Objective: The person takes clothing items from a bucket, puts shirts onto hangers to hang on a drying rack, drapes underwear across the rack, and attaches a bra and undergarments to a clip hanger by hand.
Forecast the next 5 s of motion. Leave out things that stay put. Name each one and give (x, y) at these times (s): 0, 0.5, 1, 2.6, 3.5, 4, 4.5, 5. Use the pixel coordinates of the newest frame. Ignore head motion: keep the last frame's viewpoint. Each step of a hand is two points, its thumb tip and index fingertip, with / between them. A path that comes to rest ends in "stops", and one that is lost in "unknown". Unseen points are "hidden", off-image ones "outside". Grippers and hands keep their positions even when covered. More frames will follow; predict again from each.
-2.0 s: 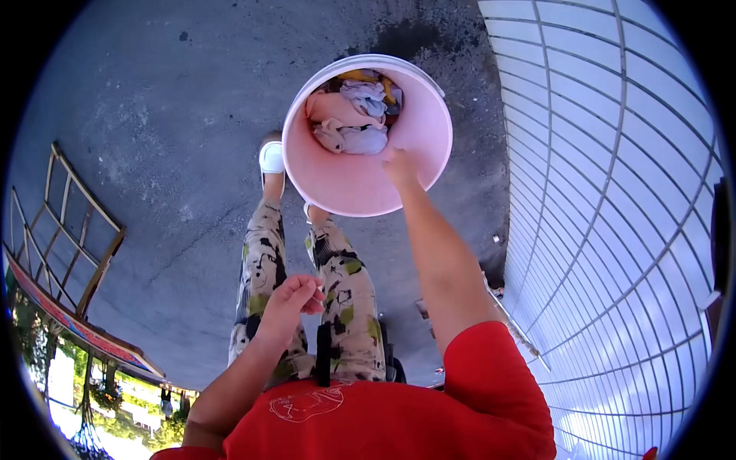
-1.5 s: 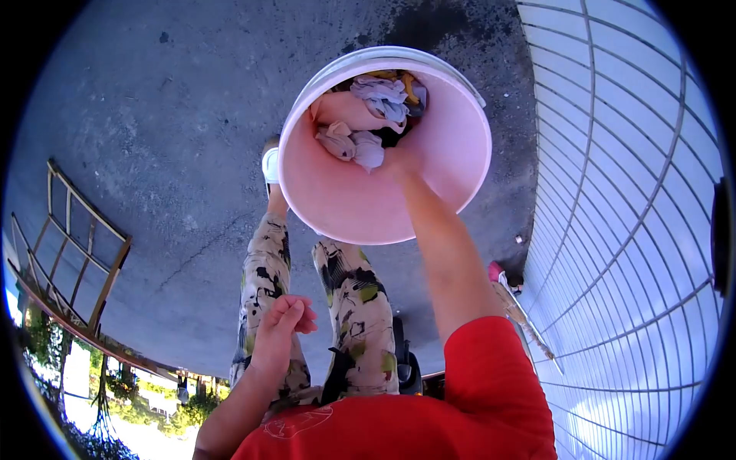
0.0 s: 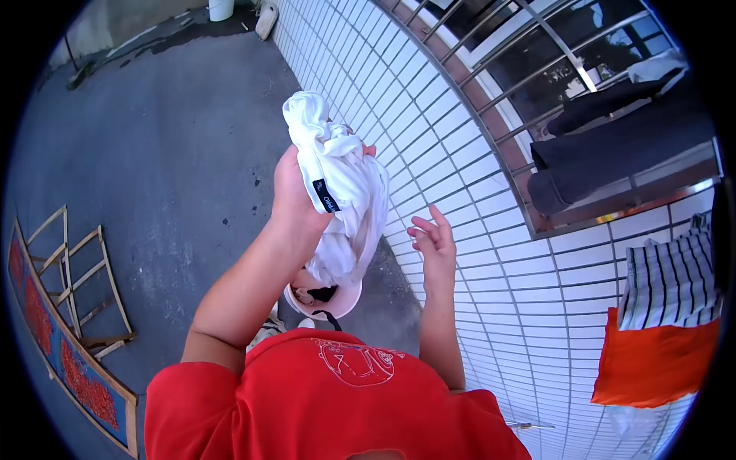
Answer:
white short-sleeved T-shirt: (342, 195) (421, 228) (403, 232) (323, 255) (311, 222) (267, 229) (257, 71) (282, 7)
left hand: (315, 131)/(331, 128) (437, 179)/(441, 161) (334, 94)/(351, 93) (289, 148)/(300, 151) (356, 161)/(382, 129) (336, 161)/(359, 152) (296, 14)/(323, 12) outside
right hand: (417, 234)/(429, 209) (466, 218)/(472, 201) (592, 209)/(592, 202) (390, 297)/(390, 288) (394, 159)/(378, 165) (424, 57)/(409, 3) unknown

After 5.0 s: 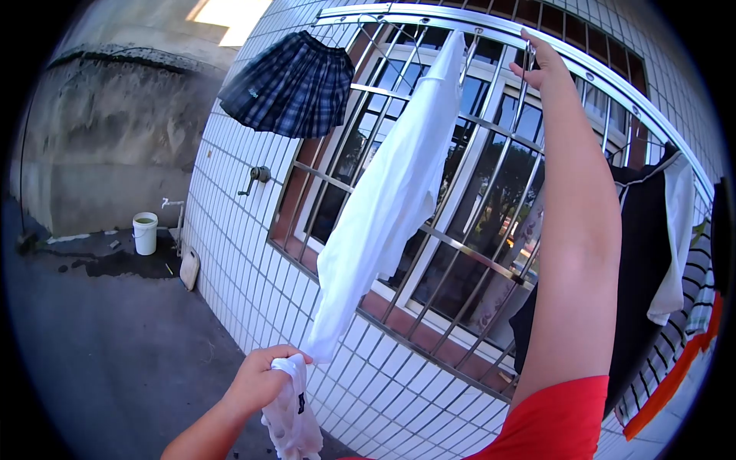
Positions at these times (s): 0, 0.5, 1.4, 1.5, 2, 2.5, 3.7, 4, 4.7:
white short-sleeved T-shirt: (292, 414) (258, 384) (266, 357) (268, 355) (255, 354) (269, 371) (265, 374) (253, 375) (247, 353)
metal wire hanger: (527, 75) (531, 80) (349, 426) (327, 418) (293, 408) (313, 413) (232, 296) (248, 302) (271, 289)
left hand: (292, 366)/(307, 363) (282, 349)/(296, 349) (278, 314)/(278, 308) (279, 312)/(280, 305) (279, 358)/(295, 350) (267, 348)/(266, 328) (170, 240)/(162, 239) (183, 263)/(172, 258) (187, 263)/(183, 259)
right hand: (525, 33)/(530, 46) (534, 77)/(526, 77) (377, 437)/(365, 426) (352, 426)/(340, 414) (292, 383)/(283, 374) (316, 396)/(293, 379) (357, 399)/(363, 399) (311, 374)/(326, 375) (347, 341)/(352, 328)

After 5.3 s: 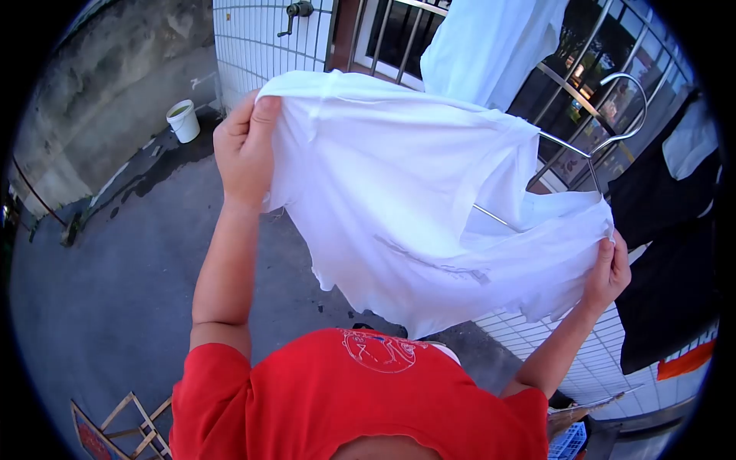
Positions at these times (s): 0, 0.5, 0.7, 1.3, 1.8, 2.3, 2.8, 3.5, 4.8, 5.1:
white short-sleeved T-shirt: (403, 213) (465, 232) (493, 259) (520, 287) (586, 316) (687, 293) (649, 119) (612, 50) (533, 197) hidden
metal wire hanger: (558, 161) (579, 168) (576, 189) (564, 167) (645, 242) hidden hidden hidden hidden hidden
left hand: (274, 98)/(275, 85) (380, 94)/(368, 52) (432, 138)/(439, 99) (388, 122)/(382, 109) (557, 145)/(556, 132) (642, 330)/(667, 242) (659, 91)/(655, 52) unknown
right hand: (607, 238)/(607, 228) (619, 246)/(622, 238) (618, 268)/(621, 260) (621, 280)/(617, 266) (646, 339)/(641, 318) unknown

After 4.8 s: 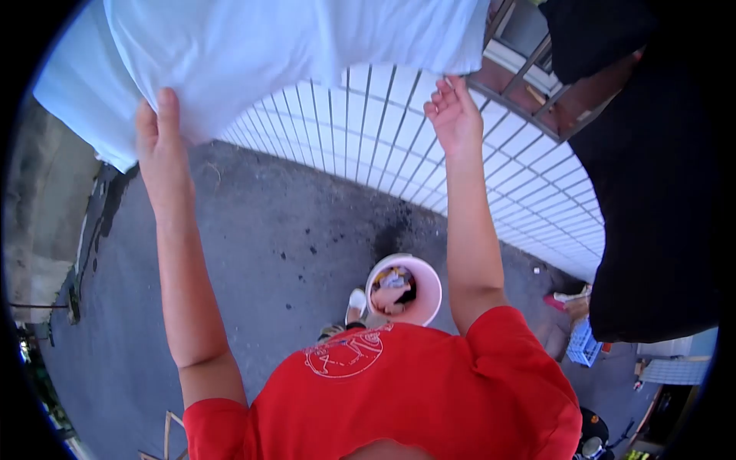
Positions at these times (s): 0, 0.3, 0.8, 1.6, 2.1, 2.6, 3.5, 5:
white short-sleeved T-shirt: (333, 46) hidden hidden hidden hidden hidden hidden outside
yellow underwear with grey waistband: hidden (383, 271) (383, 271) (383, 271) (386, 271) (387, 278) (374, 346) (205, 368)
small lavender garment: (394, 279) (394, 279) (394, 279) (381, 292) (386, 302) (386, 302) hidden hidden
left hand: (162, 95)/(165, 89) (267, 262)/(264, 254) (367, 325)/(370, 325) (379, 333)/(382, 335) (377, 335)/(381, 337) (376, 328)/(380, 329) (371, 343)/(363, 338) (141, 336)/(123, 322)
right hand: (462, 85)/(451, 83) (434, 228)/(430, 228) (399, 314)/(399, 314) (385, 294)/(386, 292) (396, 278)/(401, 284) (418, 286)/(421, 289) (473, 305)/(467, 307) (262, 362)/(256, 352)

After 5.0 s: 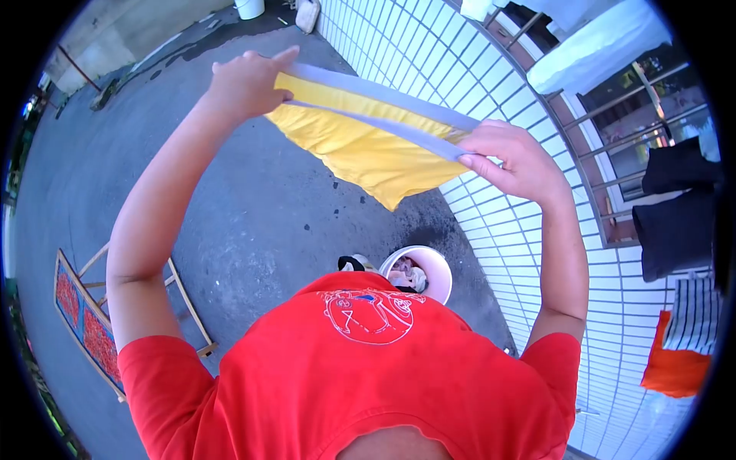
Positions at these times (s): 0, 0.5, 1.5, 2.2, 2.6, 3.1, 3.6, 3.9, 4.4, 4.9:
yellow underwear with grey waistband: (368, 144) (320, 145) (313, 9) outside outside outside outside outside outside hidden
left hand: (292, 86)/(277, 66) (293, 106)/(275, 101) outside outside outside outside outside unknown
right hand: (472, 162)/(465, 156) (380, 120)/(380, 113) (354, 33)/(361, 26) outside outside outside unknown

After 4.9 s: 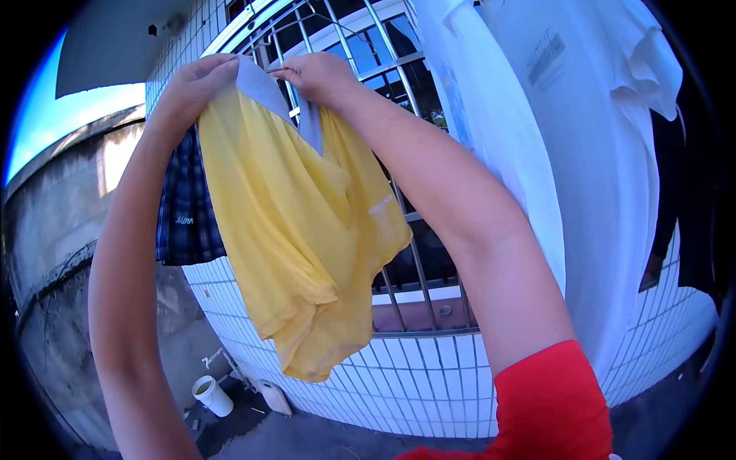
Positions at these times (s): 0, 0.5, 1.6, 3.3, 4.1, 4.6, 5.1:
yellow underwear with grey waistband: (301, 219) (300, 227) (260, 166) (338, 125) stops
metal wire hanger: (276, 67) (264, 48) (278, 55) (331, 22) (331, 22) hidden hidden
left hand: (241, 65)/(247, 67) (247, 40)/(218, 61) (168, 38)/(158, 39) (337, 452)/(330, 437) unknown
right hand: (278, 74)/(286, 75) (273, 85)/(274, 83) (356, 71)/(358, 91) (410, 412)/(406, 390) unknown

